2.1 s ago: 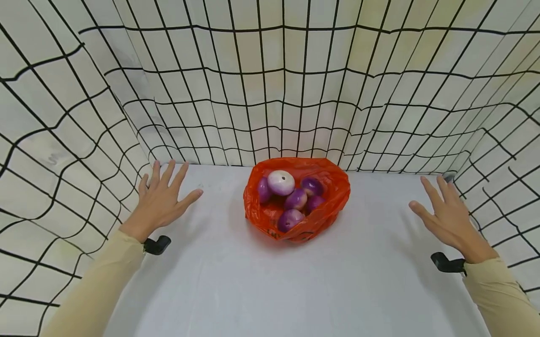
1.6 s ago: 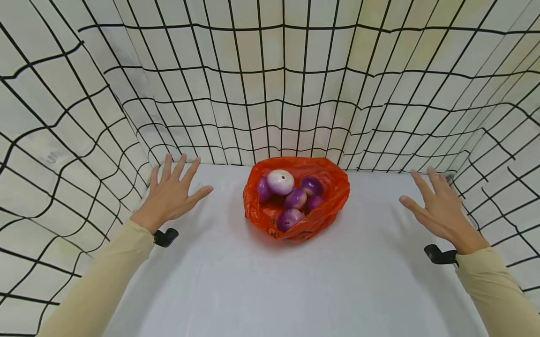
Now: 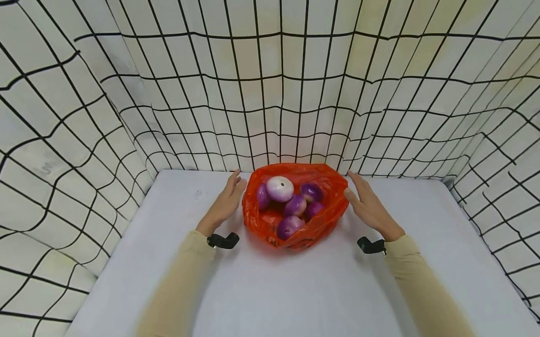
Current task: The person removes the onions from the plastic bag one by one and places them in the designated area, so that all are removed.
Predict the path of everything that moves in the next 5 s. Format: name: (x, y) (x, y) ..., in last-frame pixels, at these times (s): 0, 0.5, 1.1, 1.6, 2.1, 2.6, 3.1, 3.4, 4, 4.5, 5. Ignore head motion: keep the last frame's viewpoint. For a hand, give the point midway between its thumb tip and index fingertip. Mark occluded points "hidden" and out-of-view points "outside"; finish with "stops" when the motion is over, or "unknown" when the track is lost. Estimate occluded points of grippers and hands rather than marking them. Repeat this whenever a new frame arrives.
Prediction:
red plastic bag: (295, 206) (296, 207) (296, 208) (296, 210) (296, 209) (293, 212) (295, 220) (296, 226) (296, 228) (296, 232) (297, 236)
left hand: (233, 175) (235, 182) (243, 187) (244, 189) (242, 191) (236, 193) (238, 200) (238, 206) (231, 203) (234, 207) (230, 213)
right hand: (335, 180) (336, 181) (329, 186) (326, 188) (326, 192) (328, 196) (331, 202) (332, 208) (342, 202) (337, 203) (341, 211)

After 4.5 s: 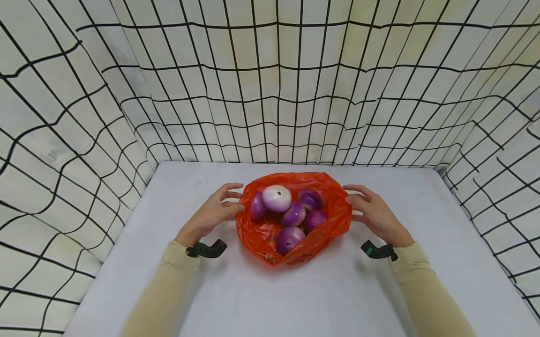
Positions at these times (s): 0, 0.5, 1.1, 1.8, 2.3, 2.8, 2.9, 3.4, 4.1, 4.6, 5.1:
red plastic bag: (294, 218) (294, 222) (294, 228) (293, 225) (292, 225) (294, 226) stops
purple onion: (290, 240) (290, 240) (290, 240) (290, 240) (290, 240) (290, 240) (290, 240) (290, 246) (291, 250) (290, 252) (289, 256)
left hand: (234, 195) (230, 201) (229, 207) (234, 199) (237, 201) stops
right hand: (333, 191) (337, 198) (339, 204) (345, 182) (303, 192) (284, 224) (283, 229) (280, 241) (280, 247) (279, 253) (278, 258)

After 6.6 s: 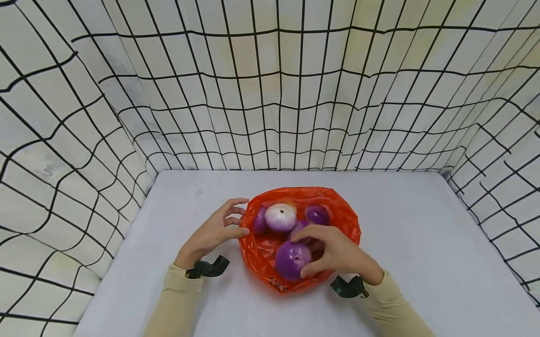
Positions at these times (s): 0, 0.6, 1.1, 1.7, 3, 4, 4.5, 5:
purple onion: (294, 260) (310, 235) (331, 219) (354, 204) (372, 199) (365, 205) stops
right hand: (285, 257) (305, 233) (327, 215) (349, 200) (367, 196) (358, 203) stops

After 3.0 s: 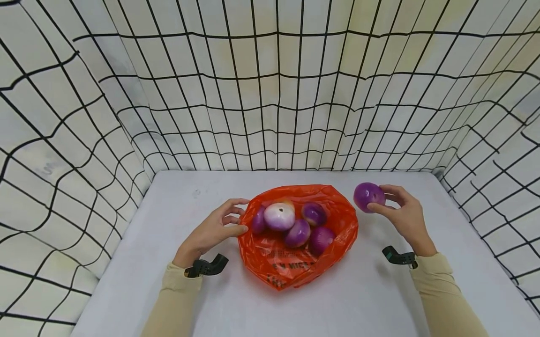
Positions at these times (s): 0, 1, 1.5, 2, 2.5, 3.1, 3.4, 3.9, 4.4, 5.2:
purple onion: (369, 198) (362, 204) stops
right hand: (364, 194) (354, 202) (352, 203) (353, 203) (357, 200) (352, 193) (346, 190) (326, 190) (304, 192) (275, 207)

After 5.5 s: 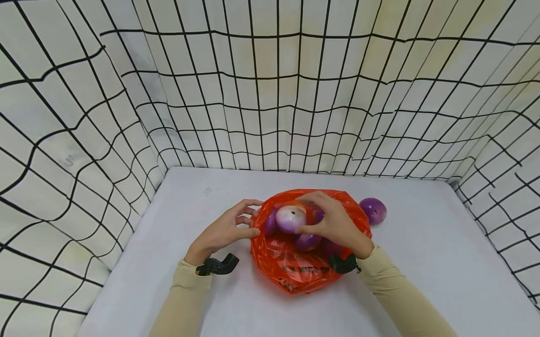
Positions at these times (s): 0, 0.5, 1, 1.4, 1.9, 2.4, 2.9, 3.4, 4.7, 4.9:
white and purple onion: (291, 219) (291, 219) (291, 220) (291, 219) (291, 220) (292, 220) (295, 217) (308, 207) (358, 190) (365, 189)
right hand: (285, 216) (283, 221) (282, 221) (282, 223) (282, 222) (283, 222) (286, 219) (301, 211) (352, 194) (358, 193)

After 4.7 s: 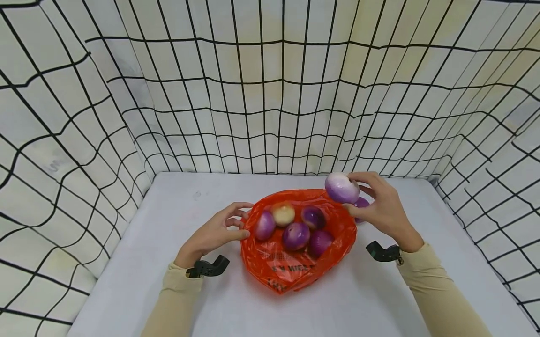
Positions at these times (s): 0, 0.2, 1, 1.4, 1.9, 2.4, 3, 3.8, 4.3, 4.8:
white and purple onion: (342, 188) (348, 187) (374, 185) (383, 187) (388, 192) (388, 199) (383, 203) (384, 206) (379, 204) (379, 204)
right hand: (336, 192) (342, 191) (366, 189) (374, 190) (379, 197) (380, 203) (375, 207) (377, 209) (383, 205) (373, 195)

